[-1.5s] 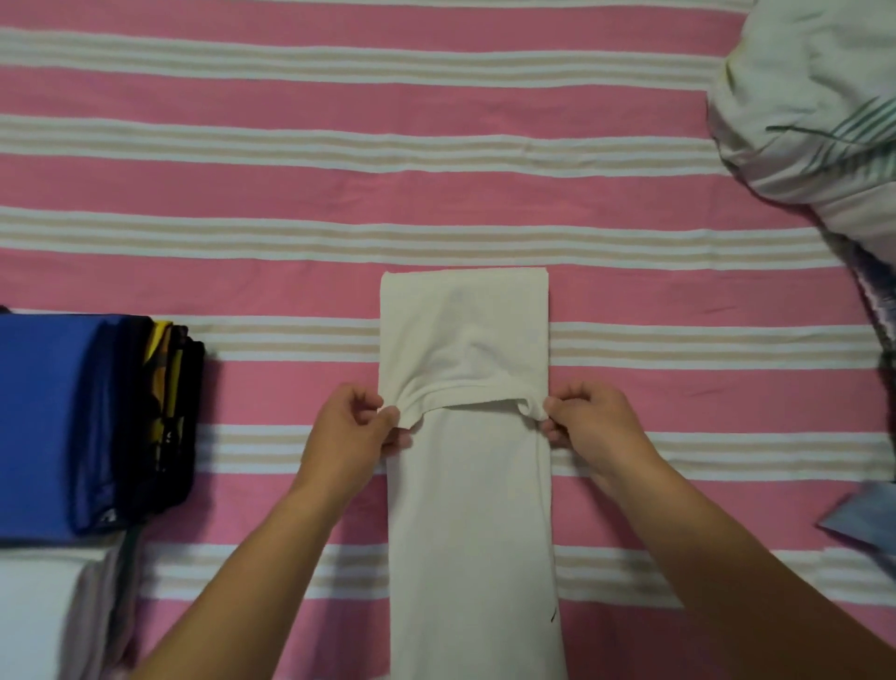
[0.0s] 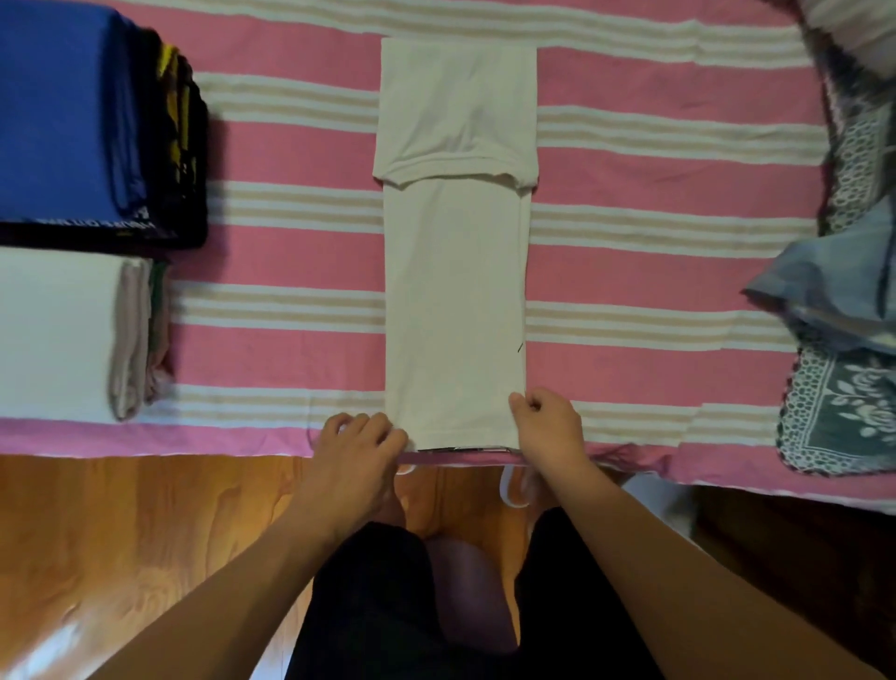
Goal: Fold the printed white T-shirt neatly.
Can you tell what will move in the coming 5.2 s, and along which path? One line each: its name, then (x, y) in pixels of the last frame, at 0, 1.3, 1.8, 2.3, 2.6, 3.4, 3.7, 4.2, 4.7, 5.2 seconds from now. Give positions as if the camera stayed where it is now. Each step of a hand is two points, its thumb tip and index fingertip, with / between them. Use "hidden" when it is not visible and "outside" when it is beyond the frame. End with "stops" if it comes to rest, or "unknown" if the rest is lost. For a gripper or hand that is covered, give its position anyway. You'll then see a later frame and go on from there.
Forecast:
printed white T-shirt: (456, 259) (458, 337) (458, 291) (457, 288) (456, 285) (464, 329) (461, 329) (453, 346) (112, 324) (51, 303)
left hand: (376, 476)/(391, 456) (410, 510)/(430, 509) (401, 326)/(390, 307) (415, 448)/(427, 387) (401, 416)/(425, 373) (450, 339)/(460, 293) (453, 331)/(442, 279) (324, 314)/(325, 262) outside (187, 303)/(174, 249)
right hand: (519, 392)/(524, 421) (509, 498)/(509, 502) (521, 324)/(518, 323) (478, 442)/(478, 385) (510, 412)/(488, 355) (533, 273)/(552, 244) (488, 304)/(524, 257) (441, 318)/(431, 322) (73, 297)/(87, 297) (595, 348)/(583, 334)

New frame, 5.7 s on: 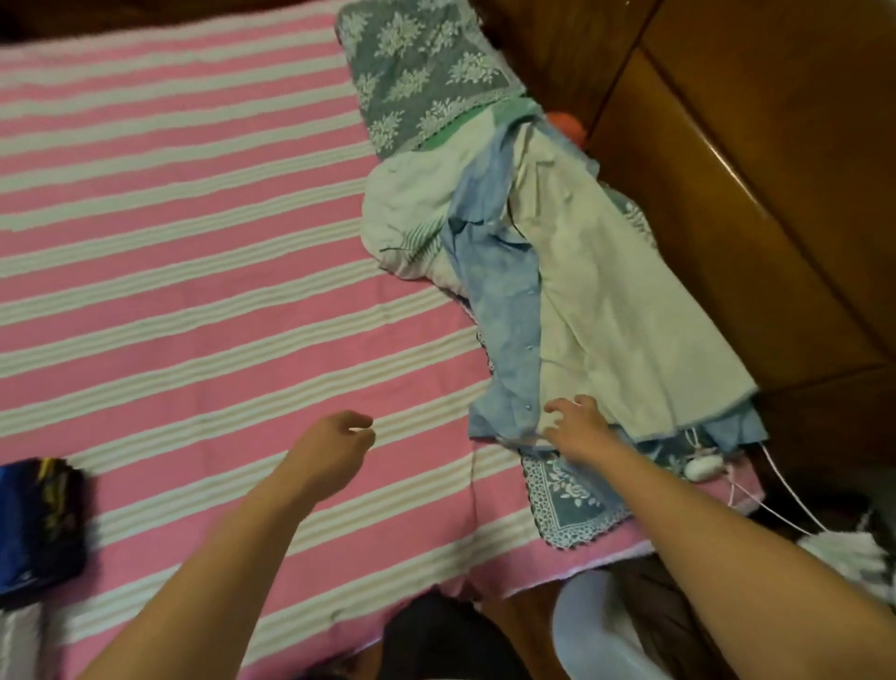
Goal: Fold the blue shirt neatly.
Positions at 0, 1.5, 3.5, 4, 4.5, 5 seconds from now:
light blue button-up shirt: (588, 294) (276, 600) outside outside (256, 672) (332, 573)
left hand: (368, 429)/(374, 418) outside unknown
right hand: (545, 431)/(546, 415) (306, 556)/(309, 513) outside outside (227, 635)/(235, 635) (326, 500)/(322, 499)

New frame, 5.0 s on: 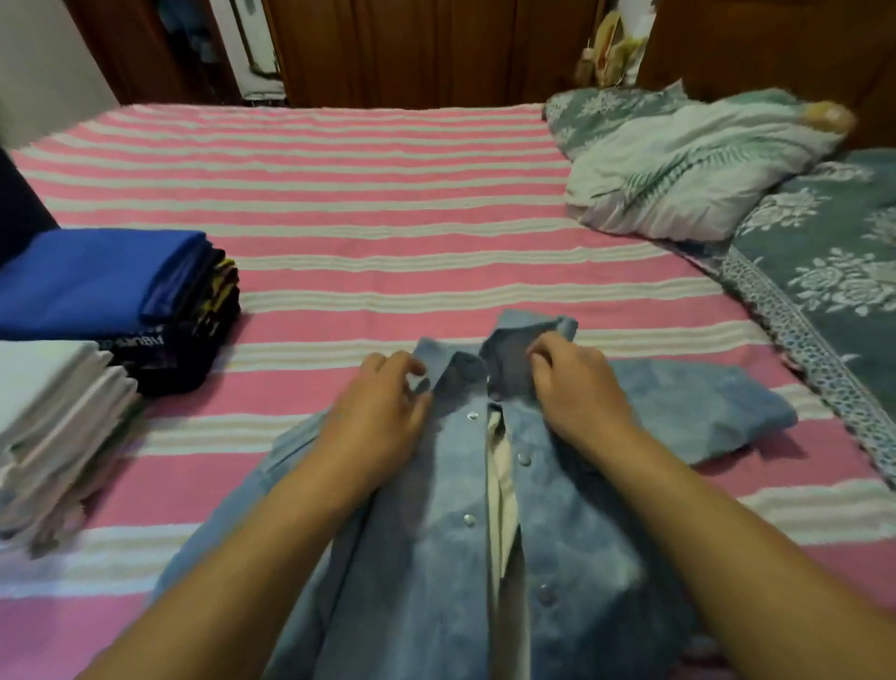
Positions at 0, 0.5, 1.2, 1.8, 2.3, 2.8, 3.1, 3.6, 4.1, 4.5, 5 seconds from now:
light blue button-up shirt: (483, 533) (489, 504) (471, 547) (473, 552) (471, 553) (454, 556) (455, 556) (459, 559) (446, 572) (449, 560) (442, 568)
left hand: (431, 400)/(429, 371) (436, 361)/(419, 386) (428, 373)/(422, 387) (442, 386)/(435, 413) (410, 351)/(404, 384) (407, 448)/(392, 387) (396, 442)/(370, 428) (435, 469)/(394, 459) (417, 481)/(396, 508) (411, 442)/(413, 471) (423, 452)/(440, 464)
right hand: (540, 352)/(529, 357) (537, 328)/(521, 327) (465, 397)/(449, 393) (453, 386)/(444, 382) (472, 338)/(463, 324) (425, 470)/(453, 393) (509, 421)/(476, 371) (459, 465)/(465, 440) (469, 493)/(474, 487) (478, 417)/(472, 433) (435, 458)/(432, 450)

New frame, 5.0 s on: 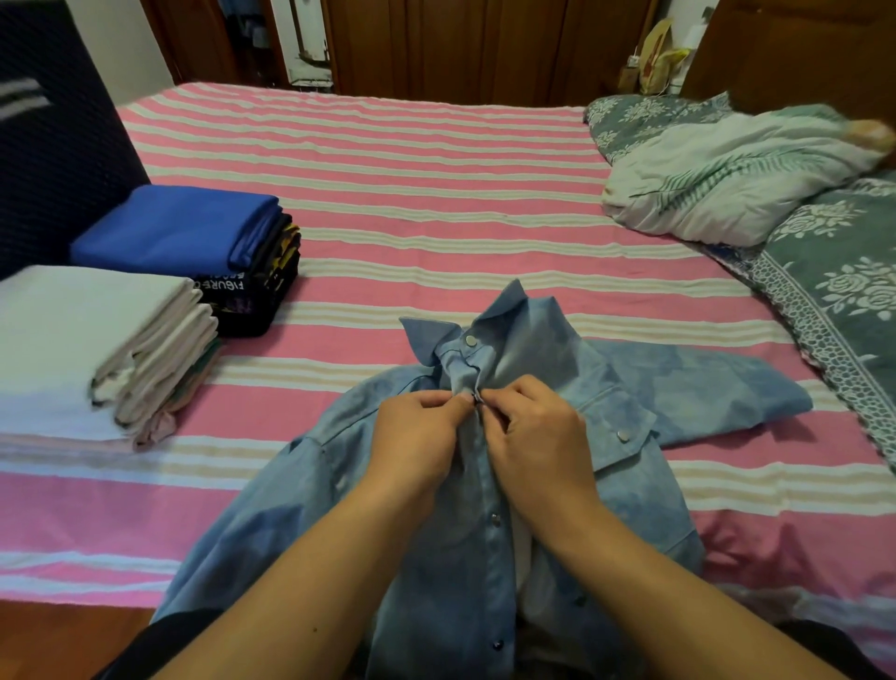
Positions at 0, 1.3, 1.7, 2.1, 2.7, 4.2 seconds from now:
light blue button-up shirt: (483, 491) (499, 492) (504, 497) (493, 397) (493, 430) (484, 436)
left hand: (472, 394)/(487, 404) (441, 366)/(441, 368) (456, 382)/(486, 322) (437, 184)/(433, 183) (446, 504)/(447, 435) (473, 413)/(472, 428)
right hand: (483, 399)/(479, 394) (547, 374)/(535, 370) (522, 324)/(494, 292) (591, 171)/(587, 172) (580, 452)/(570, 412) (479, 400)/(487, 389)

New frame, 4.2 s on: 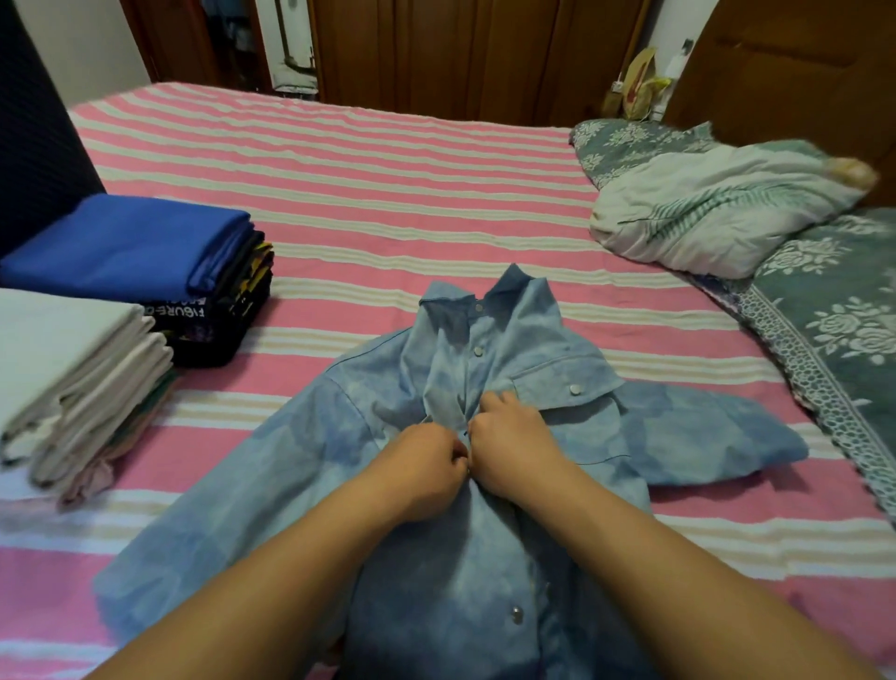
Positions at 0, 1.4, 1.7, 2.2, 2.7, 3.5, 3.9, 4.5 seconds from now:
light blue button-up shirt: (469, 484) (494, 516) (493, 515) (489, 520) (491, 519) (491, 480) (446, 456) (426, 478)
left hand: (457, 460)/(456, 476) (482, 519)/(476, 509) (477, 524)/(488, 525) (483, 518)/(490, 520) (480, 517)/(486, 536) (297, 355)/(346, 316) (383, 337)/(369, 295) (351, 405)/(328, 378)
right hand: (464, 442)/(472, 428) (560, 467)/(546, 475) (512, 494)/(503, 487) (501, 511)/(500, 531) (521, 529)/(507, 522) (652, 362)/(652, 356) (681, 337)/(688, 296) (600, 339)/(617, 313)

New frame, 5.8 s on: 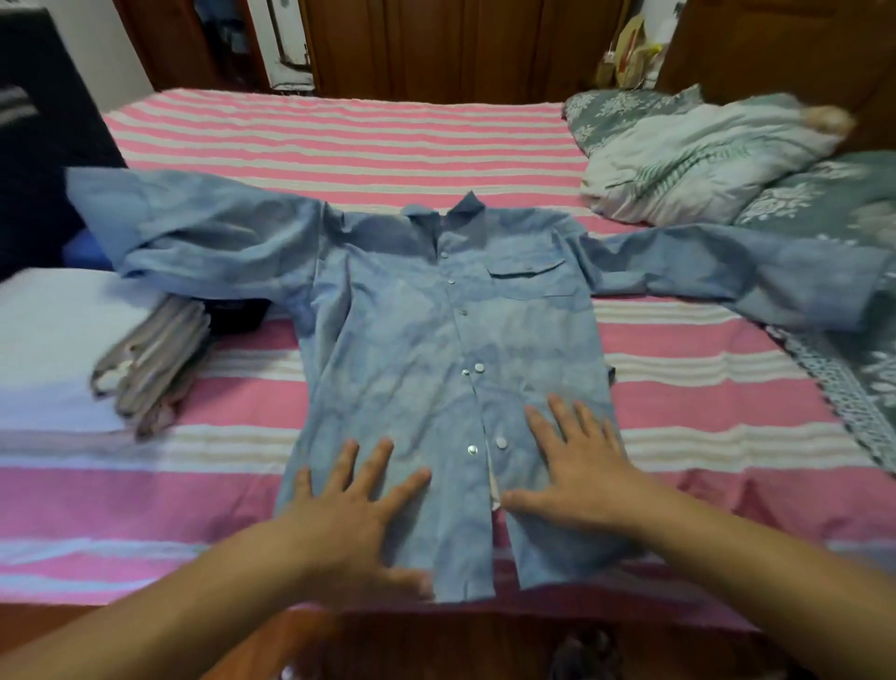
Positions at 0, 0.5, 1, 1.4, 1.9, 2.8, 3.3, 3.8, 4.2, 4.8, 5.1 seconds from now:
light blue button-up shirt: (462, 372) (468, 331) (483, 360) (475, 355) (471, 355) (474, 369) (468, 368) (460, 372) (470, 377) (491, 400) (487, 398)
left hand: (431, 572)/(423, 453) (238, 405)/(246, 363) (342, 543)/(330, 522) (508, 418)/(463, 400) (463, 418)/(487, 382) (476, 397)/(496, 397) (478, 402)/(494, 410) (433, 397)/(439, 381) (370, 456)/(345, 420) (279, 473)/(276, 450) (478, 527)/(462, 507)
right hand: (502, 487)/(532, 402) (662, 392)/(656, 382) (636, 426)/(626, 414) (537, 397)/(548, 376) (523, 359)/(521, 366) (489, 390)/(484, 396) (490, 409)/(485, 411) (581, 349)/(567, 344) (616, 395)/(602, 393) (839, 454)/(823, 436) (489, 523)/(516, 499)

